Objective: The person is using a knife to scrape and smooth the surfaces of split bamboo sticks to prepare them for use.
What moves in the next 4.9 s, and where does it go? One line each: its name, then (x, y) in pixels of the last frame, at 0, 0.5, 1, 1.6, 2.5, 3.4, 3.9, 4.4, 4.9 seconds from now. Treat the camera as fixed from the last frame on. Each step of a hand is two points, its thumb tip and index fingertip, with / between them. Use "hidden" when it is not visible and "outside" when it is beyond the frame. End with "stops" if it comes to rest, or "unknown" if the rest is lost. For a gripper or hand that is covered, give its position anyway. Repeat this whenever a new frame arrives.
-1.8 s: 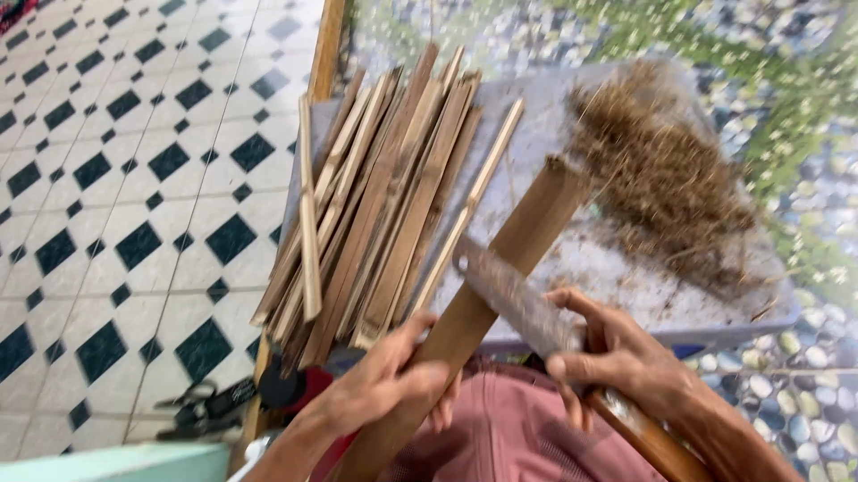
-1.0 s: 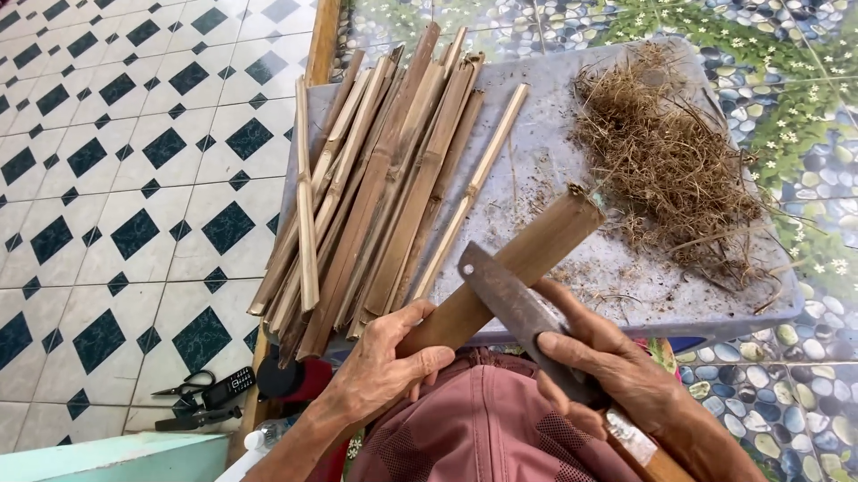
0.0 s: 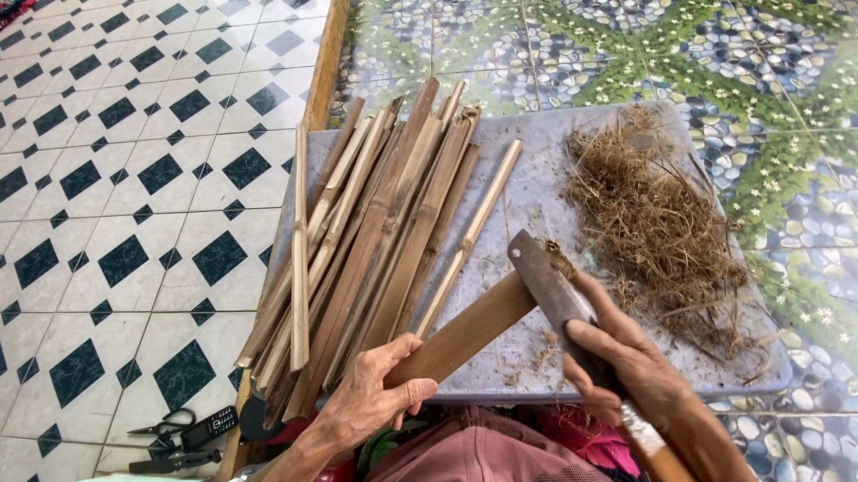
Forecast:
knife with wooden handle: (579, 328) (581, 323) (559, 335) (549, 315) (584, 271) (550, 367) (565, 353) (579, 344) (581, 337)
wide brown bamboo slat: (422, 368) (418, 351) (415, 335) (417, 327) (426, 335) (445, 346) (447, 362) (443, 370) (438, 370)
left hand: (436, 383)/(430, 372) (452, 361)/(440, 345) (448, 348)/(434, 318) (448, 338)/(432, 315) (437, 355)/(424, 347) (445, 375)/(423, 374) (446, 390)/(448, 376) (438, 400)/(436, 389) (431, 398)/(431, 388)
right hand: (574, 329)/(566, 268) (577, 327)/(569, 281) (556, 335)/(556, 284) (546, 313)/(528, 269) (588, 265)/(574, 211) (548, 360)/(518, 310) (570, 359)/(549, 344) (582, 350)/(570, 359) (586, 348)/(565, 345)

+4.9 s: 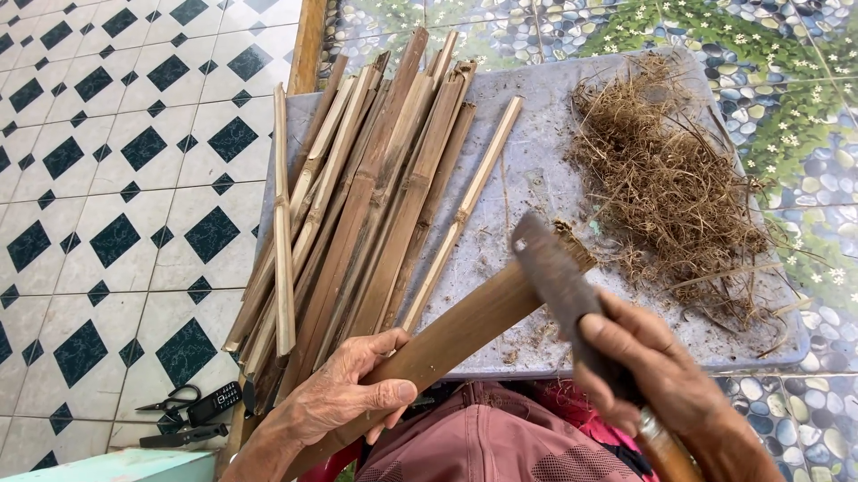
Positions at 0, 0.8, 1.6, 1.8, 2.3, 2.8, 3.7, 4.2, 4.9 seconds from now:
knife with wooden handle: (585, 319) (518, 352) (518, 347) (527, 341) (505, 347) (564, 307) (535, 342) (552, 334) (562, 324)
wide brown bamboo slat: (429, 356) (427, 334) (420, 333) (422, 329) (427, 328) (421, 332) (375, 242) (376, 200) (380, 196)
left hand: (420, 388)/(422, 375) (451, 348)/(427, 330) (457, 338)/(429, 327) (456, 330)/(437, 313) (461, 332)/(437, 279) (456, 341)/(431, 319) (382, 206)/(368, 172) (390, 143)/(377, 105) (302, 184)/(278, 157)
right hand: (591, 332)/(567, 327) (518, 361)/(502, 360) (519, 355)/(490, 342) (523, 339)/(529, 346) (511, 356)/(485, 346) (560, 306)/(543, 316) (531, 345)/(524, 358) (550, 338)/(546, 346) (558, 333)/(553, 335)

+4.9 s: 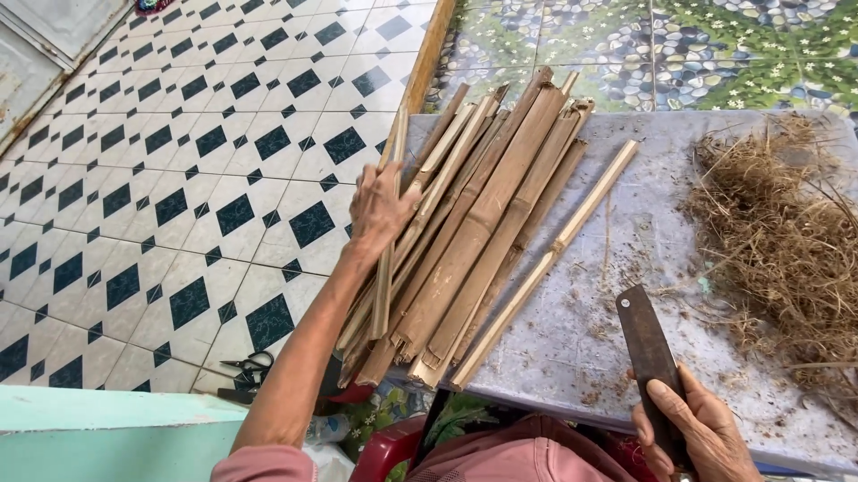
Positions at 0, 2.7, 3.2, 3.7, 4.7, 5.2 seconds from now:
knife with wooden handle: (657, 375) (693, 340) (684, 351) (682, 366) (674, 428) (718, 398)
narrow bamboo strip with pale inner side: (390, 214) (387, 194) (394, 190) (427, 137) (441, 203) (509, 290)
left hand: (416, 191)/(400, 165) (349, 261)/(336, 268) (366, 242)/(363, 241) (373, 270)/(382, 260) (623, 333)/(605, 308) (627, 340)/(635, 365)
right hand: (651, 383)/(644, 384) (669, 361)/(662, 356) (681, 369)/(671, 361) unknown

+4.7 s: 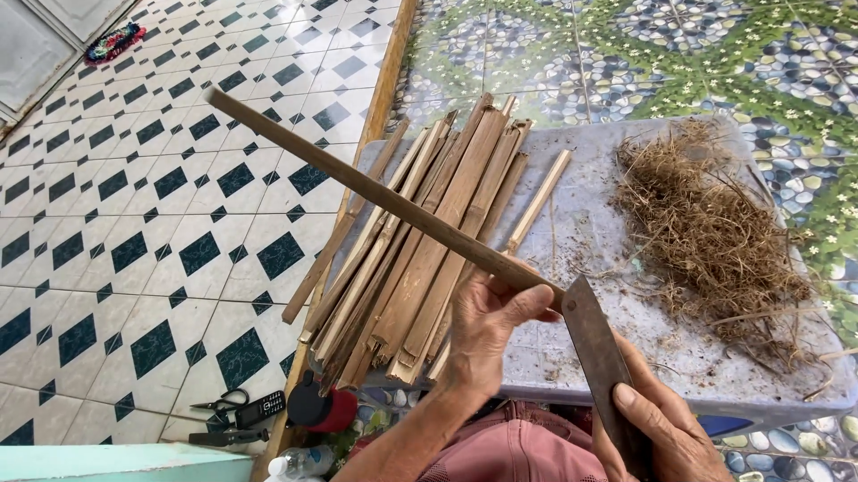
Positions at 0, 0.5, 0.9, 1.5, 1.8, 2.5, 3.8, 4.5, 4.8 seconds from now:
knife with wooden handle: (607, 378) (637, 346) (638, 338) (665, 324) (685, 320) (601, 364) (544, 409) (595, 377) (592, 376)
narrow bamboo strip with pale inner side: (391, 201) (461, 276) (479, 303) (495, 301) (471, 314) (513, 333) (533, 343) (511, 364) (516, 357)
left hand: (550, 295)/(537, 279) (562, 308)/(570, 328) (494, 317)/(503, 310) (443, 314)/(433, 301) (444, 314)/(437, 312) (483, 359)/(488, 352) (500, 378)/(509, 389) (486, 393)/(506, 379) (486, 388)/(505, 378)
right hand: (621, 392)/(606, 334) (640, 361)/(637, 309) (638, 341)/(634, 320) (663, 332)/(656, 299) (682, 330)/(668, 269) (607, 366)/(598, 303) (549, 409)/(534, 354) (593, 394)/(580, 338) (585, 391)/(572, 337)

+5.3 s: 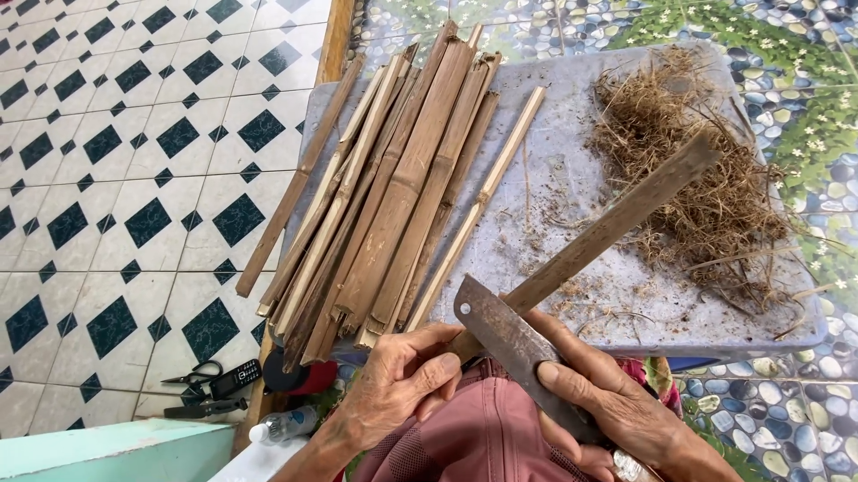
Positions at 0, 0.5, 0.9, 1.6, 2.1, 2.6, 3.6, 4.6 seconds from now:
knife with wooden handle: (534, 366) (509, 392) (513, 425) (527, 392) (533, 383) (563, 359) (630, 308) (520, 372)
narrow bamboo strip with pale inner side: (503, 311) (492, 330) (470, 387) (466, 373) (461, 365) (449, 378) (433, 378) (511, 302)
left hand: (458, 360)/(477, 340) (452, 375)/(471, 361) (436, 422)/(465, 403) (431, 402)/(452, 392) (425, 393)/(447, 380) (420, 405)/(439, 394) (414, 396)/(434, 379) (467, 350)/(466, 329)
right hand: (539, 369)/(517, 310) (522, 397)/(493, 342) (528, 433)/(507, 383) (550, 436)/(532, 367) (543, 385)/(514, 333) (590, 368)/(576, 312) (633, 316)/(609, 255) (528, 380)/(497, 318)

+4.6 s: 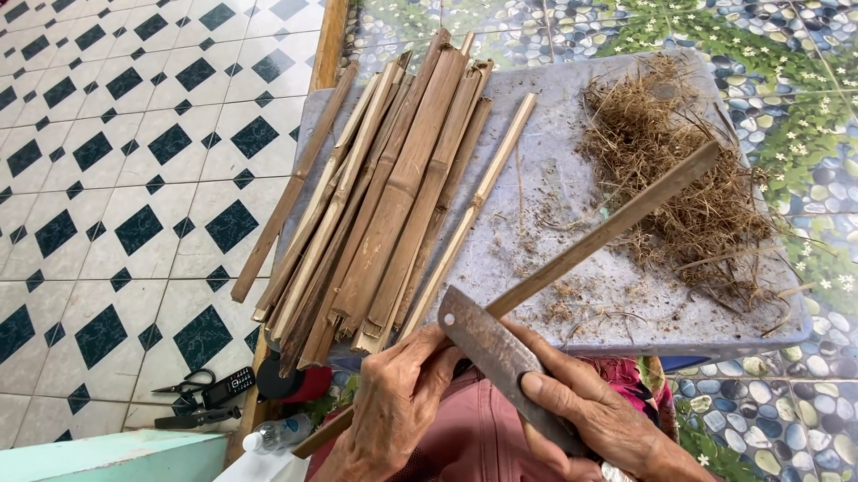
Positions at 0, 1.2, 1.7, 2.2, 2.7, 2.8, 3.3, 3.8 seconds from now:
knife with wooden handle: (516, 372) (535, 357) (577, 320) (539, 350) (556, 339) (566, 339) (562, 338) (584, 317)
narrow bamboo strip with pale inner side: (507, 303) (499, 318) (494, 323) (506, 318) (491, 328) (497, 323) (500, 330) (491, 324)
right hand: (524, 380)/(493, 320) (544, 368)/(526, 306) (574, 336)/(547, 298) (543, 356)/(521, 363) (575, 342)/(564, 356) (570, 348)/(558, 359) (573, 347)/(553, 348) (583, 332)/(562, 341)

